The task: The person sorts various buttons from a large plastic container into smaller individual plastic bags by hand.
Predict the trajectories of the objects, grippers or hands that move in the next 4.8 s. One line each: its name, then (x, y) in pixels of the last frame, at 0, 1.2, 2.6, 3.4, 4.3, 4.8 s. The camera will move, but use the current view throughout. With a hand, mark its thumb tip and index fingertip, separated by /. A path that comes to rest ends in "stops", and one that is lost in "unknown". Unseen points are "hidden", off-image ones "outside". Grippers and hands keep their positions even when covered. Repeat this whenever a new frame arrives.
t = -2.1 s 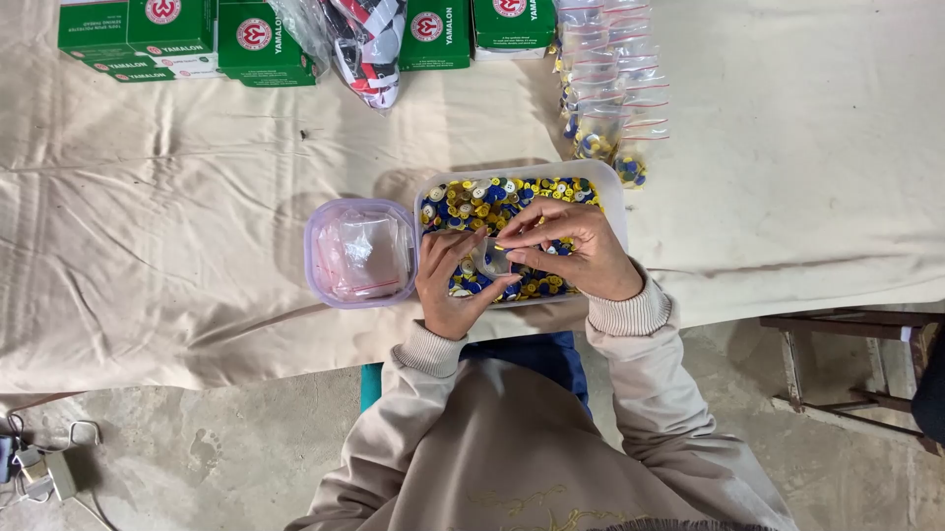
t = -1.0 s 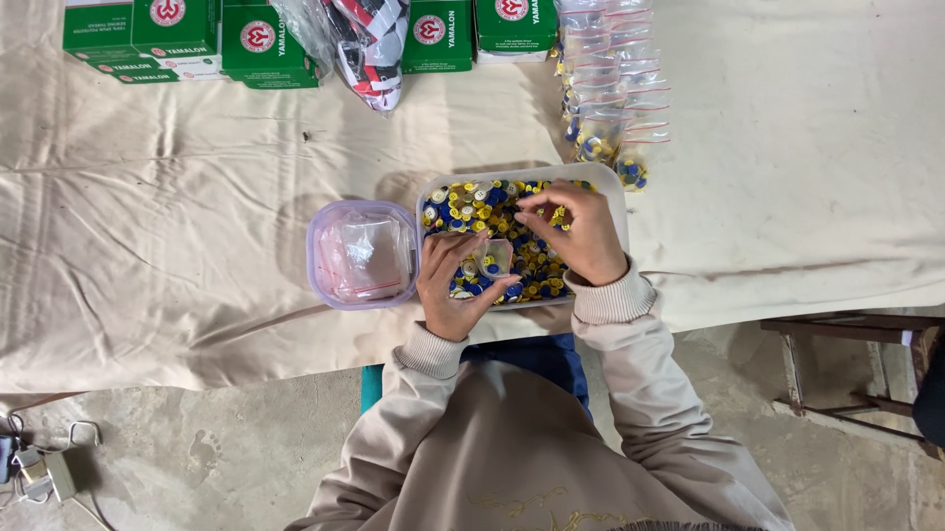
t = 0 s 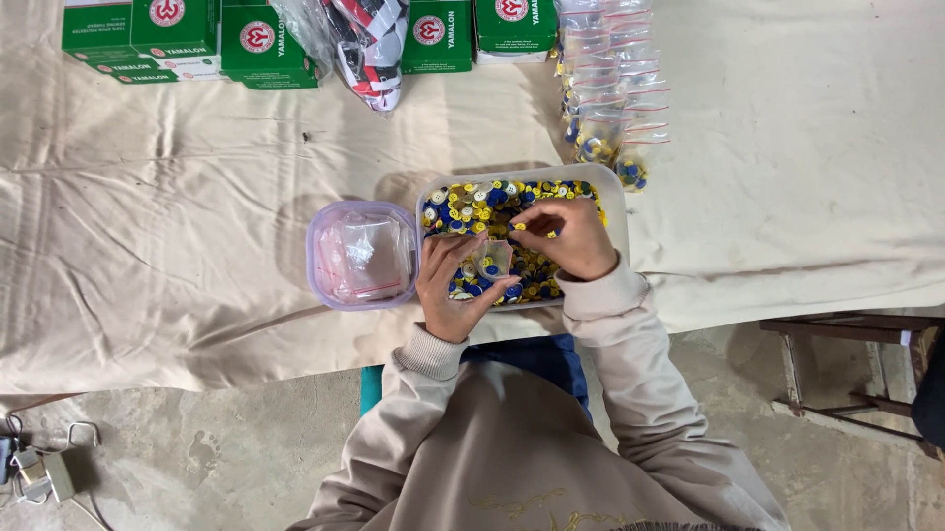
small yellow button: (520, 226) (516, 251) hidden hidden hidden hidden
right hand: (514, 233)/(513, 221) (506, 259)/(502, 243) (515, 238)/(515, 233) (510, 262)/(510, 240) (518, 266)/(514, 257) (527, 240)/(526, 232)

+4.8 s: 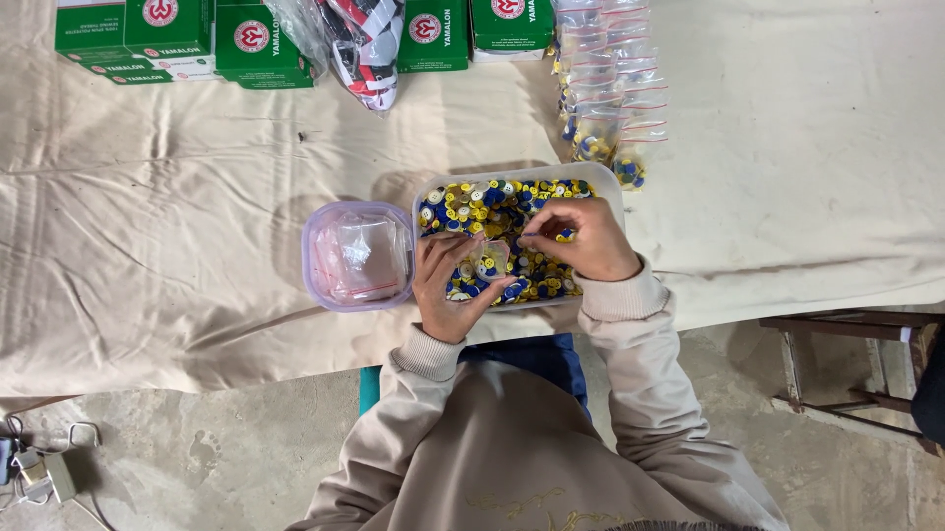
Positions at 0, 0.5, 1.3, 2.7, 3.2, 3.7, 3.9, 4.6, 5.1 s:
right hand: (524, 239)/(523, 231) (509, 249)/(511, 240) (528, 238)/(524, 234) (510, 260)/(503, 238) (526, 275)/(523, 266) (521, 286)/(518, 273) (520, 281)/(516, 272) (511, 256)/(511, 236) (499, 245)/(503, 234)

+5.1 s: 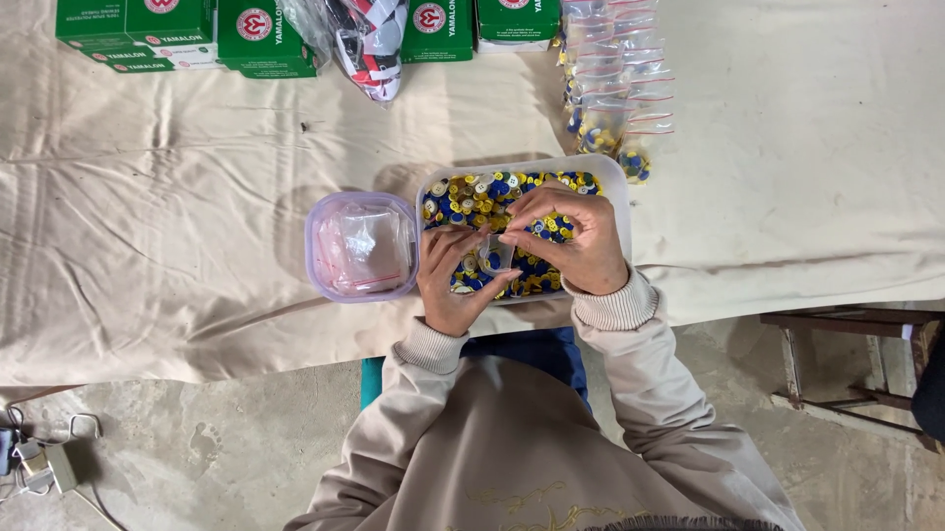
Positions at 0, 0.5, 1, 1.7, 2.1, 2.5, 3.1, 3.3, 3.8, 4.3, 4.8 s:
small yellow button: hidden hidden hidden hidden hidden hidden hidden hidden hidden (526, 242) (504, 249)
right hand: (503, 237)/(508, 226) (531, 247)/(530, 238) (517, 253)/(516, 250) (507, 236)/(511, 226) (506, 233)/(516, 223) (498, 243)/(511, 230) (528, 205)/(532, 192) (545, 256)/(553, 246) (540, 267)/(540, 264) (530, 242)/(532, 231) (504, 249)/(509, 237)

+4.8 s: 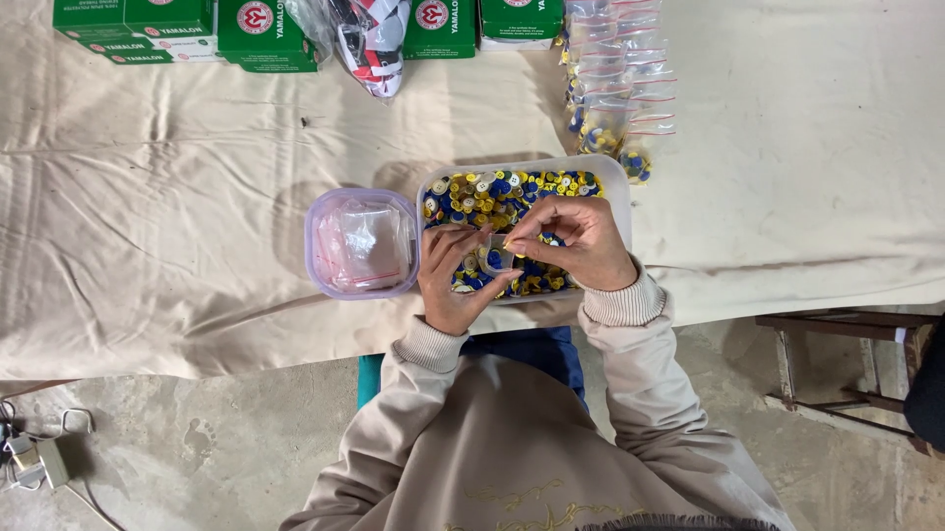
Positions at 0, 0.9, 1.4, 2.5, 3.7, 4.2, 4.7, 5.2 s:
small blue button: hidden hidden (523, 269) (514, 239) (495, 258) (497, 258) hidden hidden
right hand: (506, 247)/(511, 234) (525, 285)/(521, 271) (522, 277)/(521, 265) (516, 241)/(508, 233) (529, 239)/(530, 234) (520, 245)/(522, 232) (515, 248)/(515, 235) (514, 248)/(507, 241)

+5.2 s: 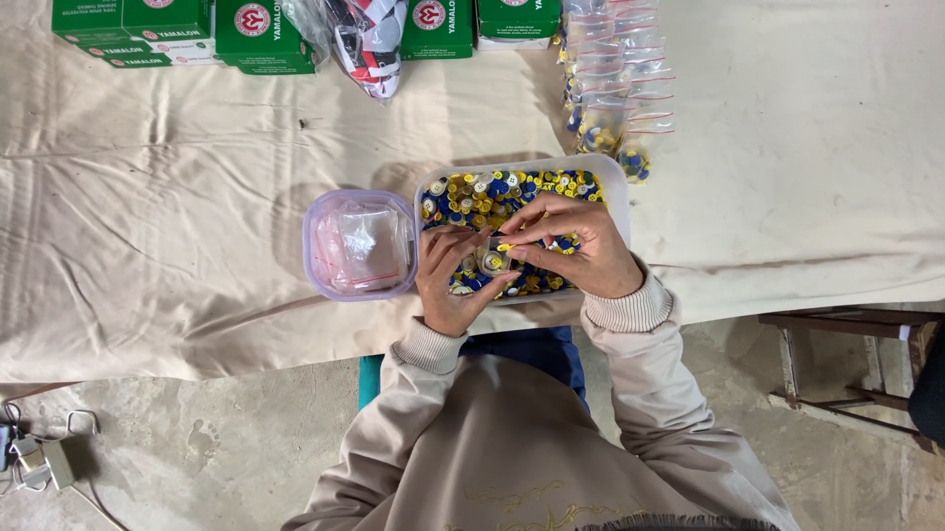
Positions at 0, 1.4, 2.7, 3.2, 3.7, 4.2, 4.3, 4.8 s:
small clear zip bag with buttons: (495, 257) (496, 255) (494, 255) (496, 255) (497, 256) (496, 256) (498, 256) (527, 226)
left hand: (515, 266)/(489, 232) (517, 270)/(489, 230) (512, 265)/(487, 231) (516, 268)/(489, 231) (516, 268)/(489, 231) (516, 266)/(488, 230) (518, 267)/(489, 227) (554, 251)/(526, 269)
right hand: (510, 248)/(503, 241) (529, 221)/(530, 217) (497, 256)/(493, 227) (546, 238)/(547, 232) (541, 228)/(541, 227) (507, 261)/(509, 244) (499, 275)/(508, 243) (543, 231)/(546, 225)

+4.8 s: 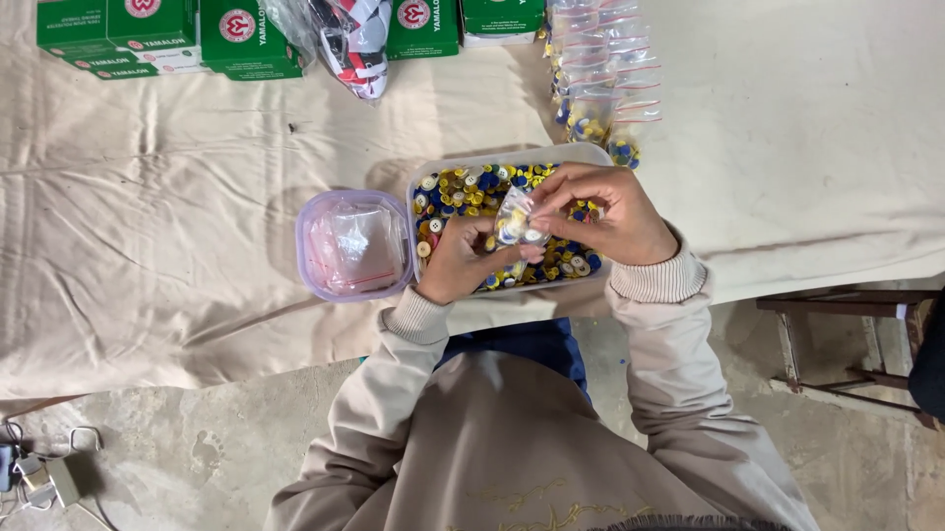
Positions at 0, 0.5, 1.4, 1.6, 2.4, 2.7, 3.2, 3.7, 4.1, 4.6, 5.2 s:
small clear zip bag with buttons: (518, 218) (531, 232) (541, 257) (556, 251) (610, 131) (600, 130) (603, 136) (598, 125) stops
small empty clear zip bag: (356, 236) (356, 236) (356, 236) (356, 236) (356, 236) (356, 236) (365, 243) (375, 216) (497, 230) (519, 256) (522, 253)
left hand: (547, 242)/(520, 262) (528, 229)/(546, 226) (545, 262)/(557, 253) (552, 250)/(547, 269) (491, 279)/(486, 254) (377, 227)/(369, 219) (354, 235)/(339, 230) (364, 232)/(367, 210) (467, 241)/(477, 231) (538, 273)/(533, 229) (533, 267)/(530, 235)
right hand: (535, 223)/(537, 217) (539, 218)/(538, 210) (545, 237)/(542, 232) (544, 249)/(543, 240) (600, 131)/(600, 124) (585, 128)/(583, 125) (588, 132)/(593, 111) (566, 229)/(564, 210) (538, 252)/(532, 245) (526, 273)/(533, 276) (519, 255)/(523, 253)

